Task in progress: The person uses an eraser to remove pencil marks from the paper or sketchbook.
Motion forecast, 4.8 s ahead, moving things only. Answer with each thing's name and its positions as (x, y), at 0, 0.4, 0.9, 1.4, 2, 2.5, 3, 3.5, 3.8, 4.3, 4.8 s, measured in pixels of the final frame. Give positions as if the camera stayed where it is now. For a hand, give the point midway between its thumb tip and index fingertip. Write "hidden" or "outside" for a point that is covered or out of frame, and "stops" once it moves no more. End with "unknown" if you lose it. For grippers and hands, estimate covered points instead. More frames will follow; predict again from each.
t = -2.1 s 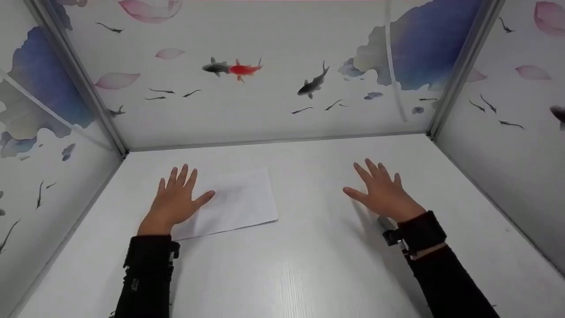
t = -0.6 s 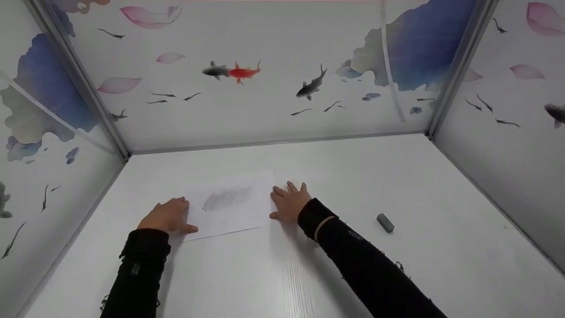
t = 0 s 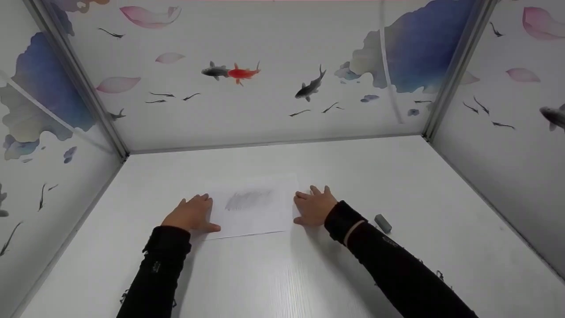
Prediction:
white paper with pencil shading: (250, 204) (262, 206) (278, 211) (284, 221) (286, 226) (287, 225) (289, 225) (296, 230) (301, 232) (302, 228) (300, 239)
gray eraser: (382, 223) (382, 223) hidden hidden hidden (385, 226) (370, 211) (339, 207) (322, 214) (300, 221) (295, 219)
left hand: (220, 216) (232, 215) (248, 220) (256, 229) (256, 232) unknown
right hand: (299, 210) (312, 212) (331, 220) (340, 230) (344, 234) (386, 223) (372, 218) (340, 216) (324, 220) (303, 222) (301, 220)

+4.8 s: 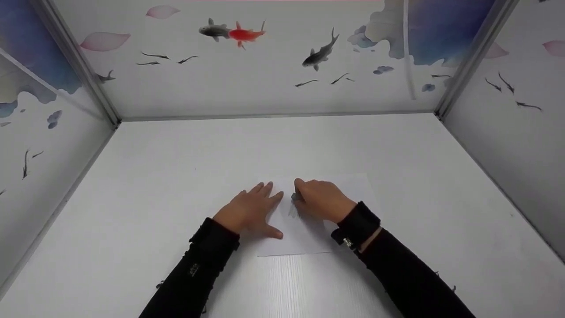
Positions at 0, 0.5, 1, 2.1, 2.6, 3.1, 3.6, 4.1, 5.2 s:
gray eraser: (298, 197) (300, 196) (296, 199) (300, 213) (297, 220) (297, 222) (301, 214) (295, 221) (294, 224)
right hand: (304, 199) (304, 201) (302, 201) (303, 218) stops

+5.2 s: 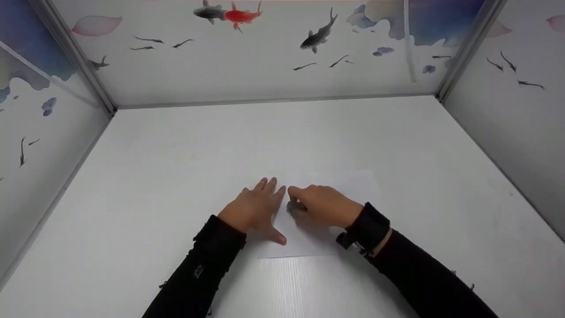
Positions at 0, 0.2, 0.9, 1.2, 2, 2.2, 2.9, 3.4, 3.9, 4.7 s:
gray eraser: (295, 207) (301, 199) (298, 202) (298, 203) (300, 194) (299, 189) (301, 197) (295, 202) (296, 200) (294, 189)
right hand: (303, 205) (306, 203) (302, 205) (303, 205) (303, 197) (305, 193) (308, 203) (303, 206) (305, 202) (301, 191)

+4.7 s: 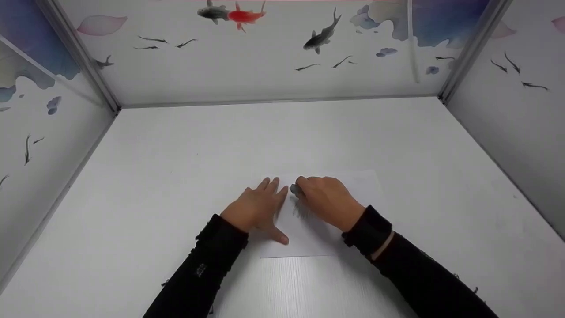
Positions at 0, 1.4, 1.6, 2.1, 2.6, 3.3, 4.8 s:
gray eraser: (297, 189) (298, 198) (296, 202) (296, 203) (297, 199) (298, 199) (302, 198)
right hand: (303, 191) (303, 202) (303, 202) (300, 206) (301, 206) stops

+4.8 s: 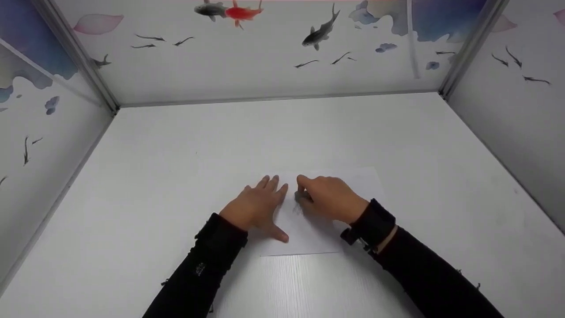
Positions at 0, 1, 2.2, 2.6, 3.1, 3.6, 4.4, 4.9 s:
gray eraser: (302, 195) (301, 198) (300, 205) (297, 209) (302, 196) (298, 205) (302, 197) (298, 204)

